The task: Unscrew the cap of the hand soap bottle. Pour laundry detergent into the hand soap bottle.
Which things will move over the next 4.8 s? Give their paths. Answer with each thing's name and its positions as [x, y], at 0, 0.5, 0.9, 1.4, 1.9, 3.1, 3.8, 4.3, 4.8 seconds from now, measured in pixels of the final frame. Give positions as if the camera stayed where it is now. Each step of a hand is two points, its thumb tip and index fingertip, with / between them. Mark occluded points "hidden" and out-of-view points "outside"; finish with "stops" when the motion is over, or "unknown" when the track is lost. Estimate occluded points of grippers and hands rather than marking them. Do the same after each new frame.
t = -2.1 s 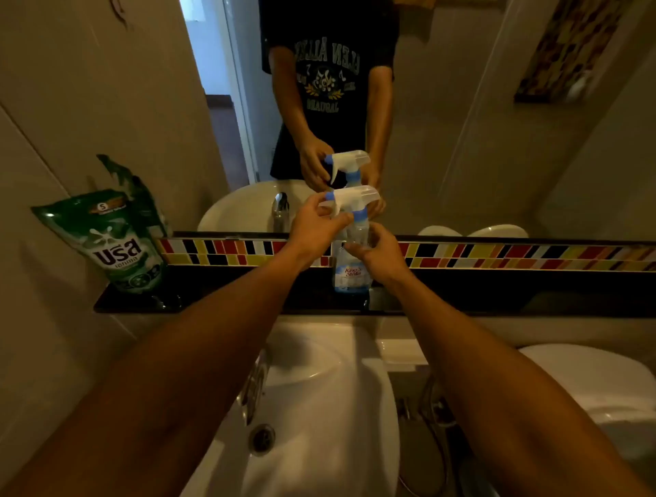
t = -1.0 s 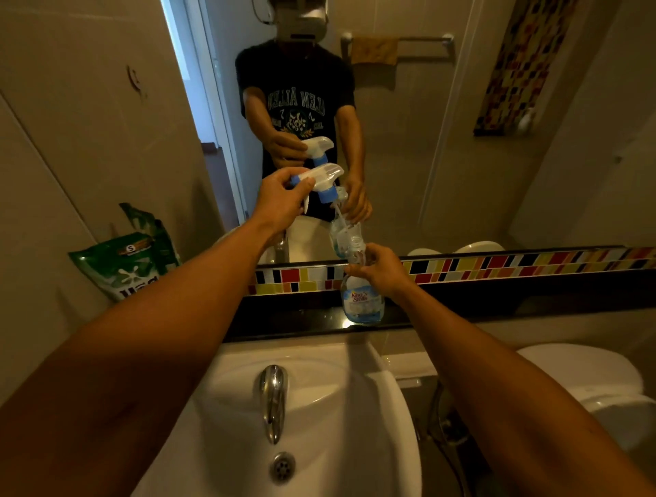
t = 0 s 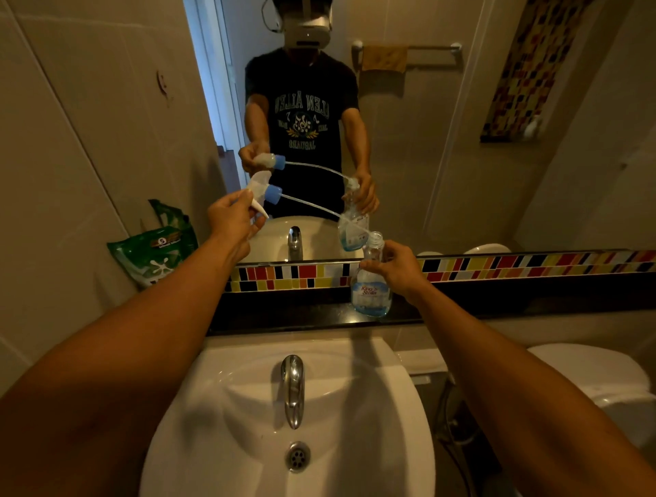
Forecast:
clear soap bottle with blue label: [371, 282] [367, 273] [347, 282] [321, 279] stops
white and blue spray nozzle: [261, 191] [257, 236] [259, 277] [276, 295] [278, 297] hidden [261, 297] hidden hidden
green laundry detergent pouch: [152, 261] [152, 261] [152, 261] [152, 261] [152, 261] [163, 272] [179, 275] [252, 273] [279, 271]
left hand: [251, 193]/[253, 192] [252, 239]/[253, 242] [256, 283]/[257, 285] [274, 306]/[270, 306] [272, 309]/[268, 309] [131, 278]/[124, 269] [145, 267]/[147, 274] [222, 244]/[228, 250] [248, 237]/[252, 240]
right hand: [363, 263]/[368, 251] [363, 258]/[368, 244] [344, 269]/[346, 254] [317, 266]/[320, 250] [318, 281]/[326, 253] [194, 268]/[193, 255] [210, 267]/[206, 272] [283, 270]/[279, 269] [284, 286]/[313, 256]

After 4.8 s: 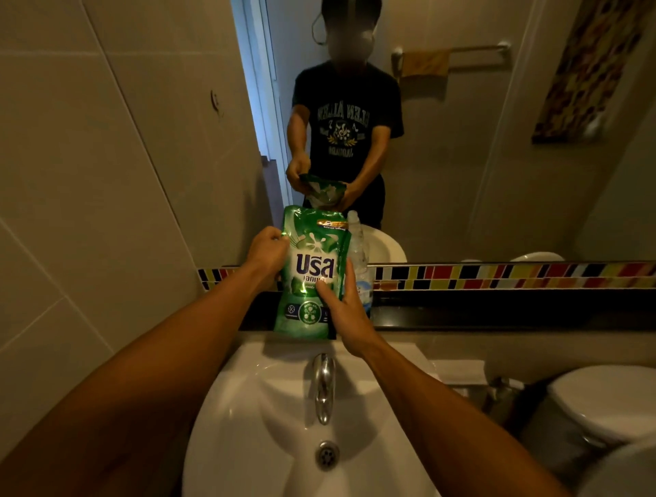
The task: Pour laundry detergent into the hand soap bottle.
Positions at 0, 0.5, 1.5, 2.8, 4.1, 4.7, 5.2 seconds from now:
green laundry detergent pouch: [313, 271] [312, 270] [310, 261] [308, 256] [304, 253] stops
left hand: [285, 238]/[289, 240] [292, 236]/[291, 221] [301, 222]/[301, 207] [302, 215]/[303, 200] [299, 211]/[302, 196] stops
right hand: [317, 285]/[345, 257] [313, 283]/[343, 256] [313, 274]/[345, 254] [309, 268]/[337, 248] [305, 266]/[332, 244] stops

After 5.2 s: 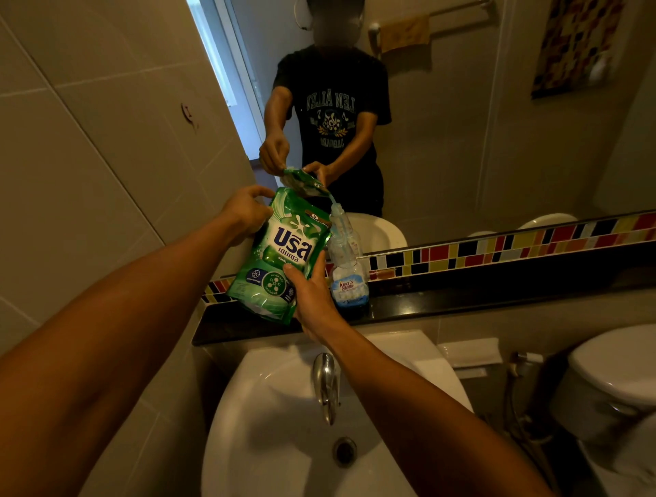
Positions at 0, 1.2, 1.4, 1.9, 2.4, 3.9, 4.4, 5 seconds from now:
green laundry detergent pouch: [285, 254] [283, 252] [283, 252] [283, 251] [282, 250] [304, 273] [324, 272] [276, 283]
left hand: [270, 210]/[273, 197] [269, 208]/[272, 193] [269, 208]/[272, 194] [271, 206]/[273, 193] [270, 205]/[273, 192] [279, 240]/[274, 227] [293, 259]/[298, 255] [238, 273]/[241, 270]
right hand: [281, 267]/[309, 242] [278, 265]/[306, 240] [277, 265]/[305, 241] [277, 264]/[305, 240] [276, 263]/[305, 240] [300, 287]/[335, 256] [330, 283]/[347, 247] [299, 267]/[294, 267]

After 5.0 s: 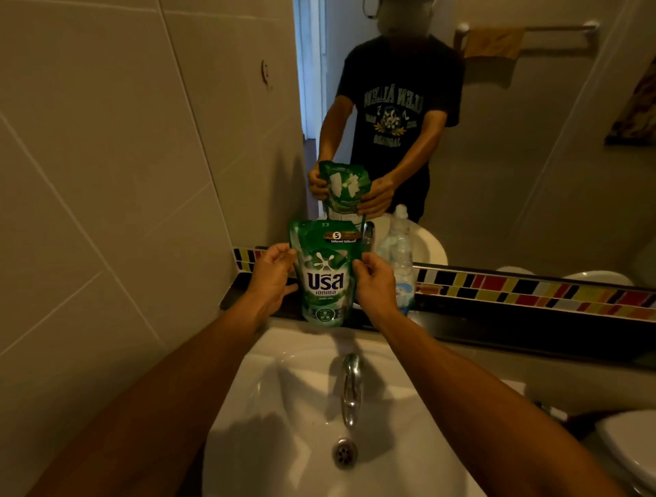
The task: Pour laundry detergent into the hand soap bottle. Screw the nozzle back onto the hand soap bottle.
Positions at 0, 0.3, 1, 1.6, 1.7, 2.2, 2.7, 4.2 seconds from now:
clear soap bottle with blue label: [403, 277] [403, 277] [403, 277] [403, 277] [403, 277] [391, 282] [391, 283] [417, 326]
white and blue spray nozzle: [343, 297] [343, 297] [343, 297] [343, 297] [343, 297] [345, 295] [346, 296] [297, 187]
green laundry detergent pouch: [327, 272] [277, 266] [243, 255] stops
left hand: [295, 253]/[299, 250] [242, 252]/[246, 251] [218, 257]/[214, 253] [314, 295]/[305, 284] [326, 297]/[316, 283] [347, 291]/[340, 285] [354, 300]/[344, 293] [303, 195]/[294, 179]
right hand: [358, 262]/[351, 261] [309, 252]/[301, 251] [265, 249]/[269, 238] [343, 300]/[357, 284] [363, 303]/[378, 287] [390, 268]/[407, 249] [388, 267]/[394, 251] [395, 299]/[401, 282]

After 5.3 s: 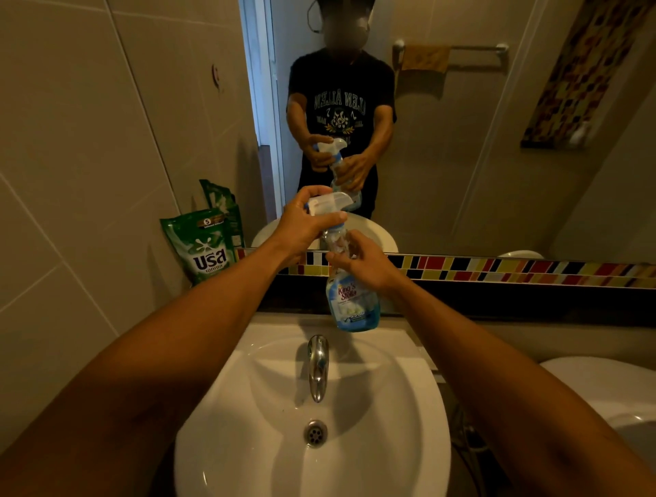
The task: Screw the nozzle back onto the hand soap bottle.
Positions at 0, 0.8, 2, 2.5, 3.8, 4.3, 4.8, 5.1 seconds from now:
clear soap bottle with blue label: [348, 287] [355, 288] [351, 290] [349, 292] [342, 298] [345, 297] [359, 283] [368, 282]
white and blue spray nozzle: [329, 205] [335, 206] [330, 210] [328, 210] [322, 212] [331, 216] [363, 231] [372, 230]
left hand: [342, 215]/[331, 193] [341, 219]/[334, 193] [342, 222]/[331, 198] [343, 224]/[329, 197] [335, 230]/[328, 203] [341, 231]/[332, 199] [338, 296]/[329, 279] [362, 298]/[349, 276]
right hand: [329, 252]/[333, 241] [331, 253]/[337, 240] [330, 256]/[334, 244] [329, 257]/[333, 243] [322, 263]/[323, 249] [329, 261]/[330, 253] [354, 266]/[356, 251] [364, 264]/[365, 250]

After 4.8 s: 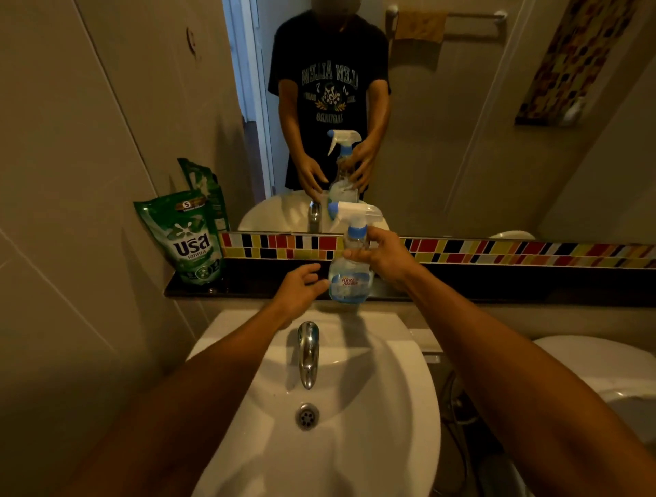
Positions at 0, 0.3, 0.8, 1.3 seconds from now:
clear soap bottle with blue label: [351, 271] [360, 269] [385, 256] [396, 250]
white and blue spray nozzle: [355, 215] [364, 214] [390, 204] [402, 202]
left hand: [329, 283]/[319, 265] [353, 285]/[340, 261] [381, 265]/[371, 248] [393, 262]/[384, 247]
right hand: [345, 252]/[347, 236] [356, 250]/[357, 236] [385, 234]/[387, 219] [396, 229]/[401, 214]

